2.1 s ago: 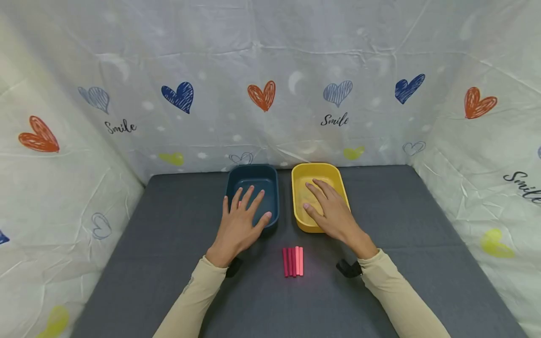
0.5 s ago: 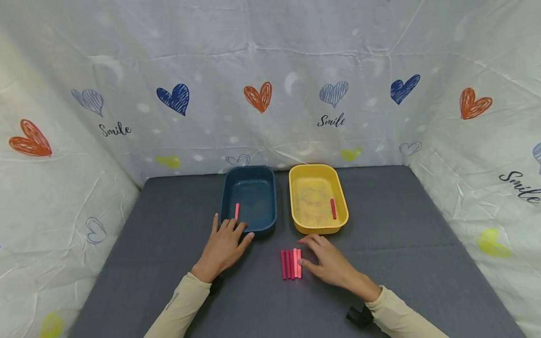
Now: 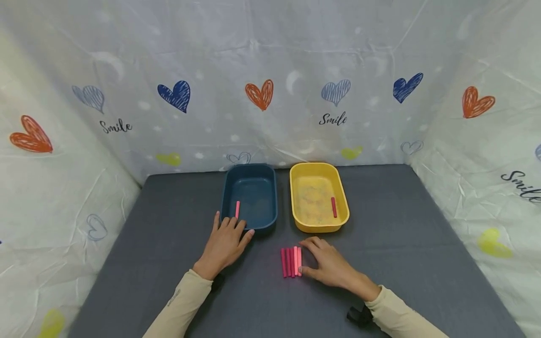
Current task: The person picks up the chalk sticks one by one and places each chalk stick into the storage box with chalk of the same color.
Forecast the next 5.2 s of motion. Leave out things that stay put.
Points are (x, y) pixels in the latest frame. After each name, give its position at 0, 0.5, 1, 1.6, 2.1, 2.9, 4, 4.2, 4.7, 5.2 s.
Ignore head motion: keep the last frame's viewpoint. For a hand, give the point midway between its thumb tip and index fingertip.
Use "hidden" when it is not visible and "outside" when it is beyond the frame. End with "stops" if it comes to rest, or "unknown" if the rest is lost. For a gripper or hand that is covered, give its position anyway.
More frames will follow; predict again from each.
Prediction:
light pink chalk stick: (299, 261) (300, 261) (300, 261) (300, 259) (299, 249) (279, 226) (260, 195) (257, 193) (251, 190) (245, 191)
right hand: (282, 253) (282, 256) (283, 258) (284, 256) (283, 246) (264, 225) (245, 196) (243, 193) (236, 189) (230, 190)

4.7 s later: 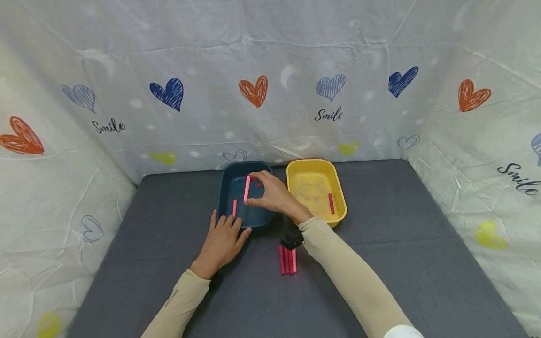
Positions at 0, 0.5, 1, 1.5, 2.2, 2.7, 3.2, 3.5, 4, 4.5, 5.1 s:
light pink chalk stick: (247, 189) (241, 190) (237, 193) (239, 199) (242, 204) stops
right hand: (232, 188) (226, 188) (222, 191) (224, 198) (225, 201) (225, 191) (229, 187) (237, 191) (251, 198) (267, 206) (280, 218)

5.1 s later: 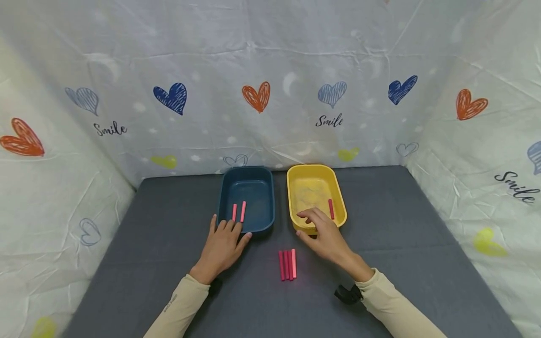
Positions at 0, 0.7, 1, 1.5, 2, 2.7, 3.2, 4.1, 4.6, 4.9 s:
light pink chalk stick: (294, 264) (294, 264) (294, 264) (294, 264) (294, 263) (294, 263) (294, 260) (291, 243) (285, 227) (277, 218)
right hand: (281, 222) (282, 243) (280, 250) (278, 257) (278, 259) (277, 260) (277, 257) (274, 240) (268, 224) (261, 217)

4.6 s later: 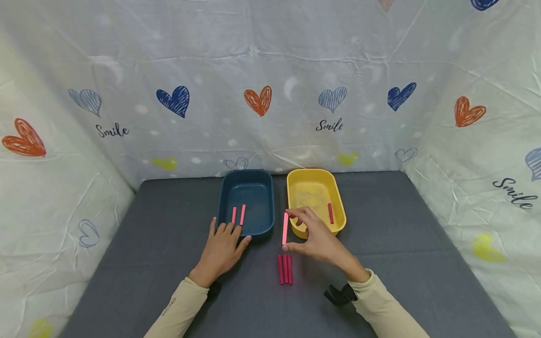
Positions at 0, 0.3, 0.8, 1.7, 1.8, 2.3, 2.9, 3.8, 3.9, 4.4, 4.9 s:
light pink chalk stick: (285, 230) (278, 221) (265, 210) (252, 200) (251, 200) (246, 199) (241, 201) (238, 210) (238, 211) (238, 213) (237, 215)
right hand: (268, 227) (261, 219) (249, 207) (237, 198) (236, 197) (232, 196) (226, 199) (223, 207) (223, 208) (223, 204) (223, 196)

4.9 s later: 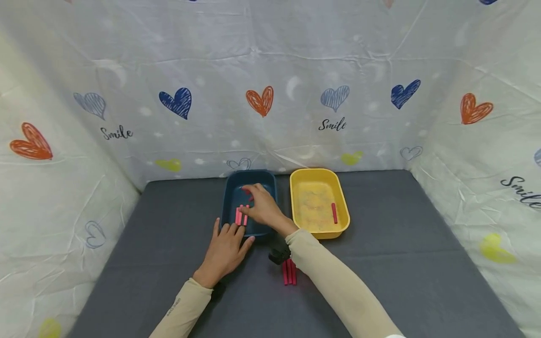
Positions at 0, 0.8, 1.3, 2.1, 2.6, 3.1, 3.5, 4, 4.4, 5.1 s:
right hand: (226, 196) (237, 202) (251, 206) (270, 213) (286, 215) (298, 218) (305, 222) (308, 228) (309, 230) (310, 232)

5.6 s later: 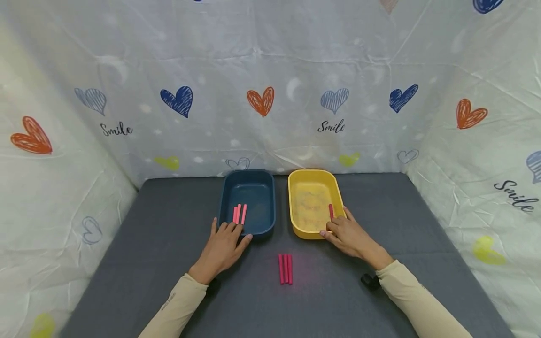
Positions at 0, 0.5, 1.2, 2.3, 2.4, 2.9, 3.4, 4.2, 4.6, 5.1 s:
dark red chalk stick: (281, 269) (281, 269) (281, 269) (281, 269) (281, 269) (282, 268) (281, 268) (286, 255) (291, 232) (298, 214)
left hand: (232, 231) (233, 224) (253, 242) (268, 266) (268, 266) (267, 266) (267, 264) (272, 252) (276, 230) (283, 213)

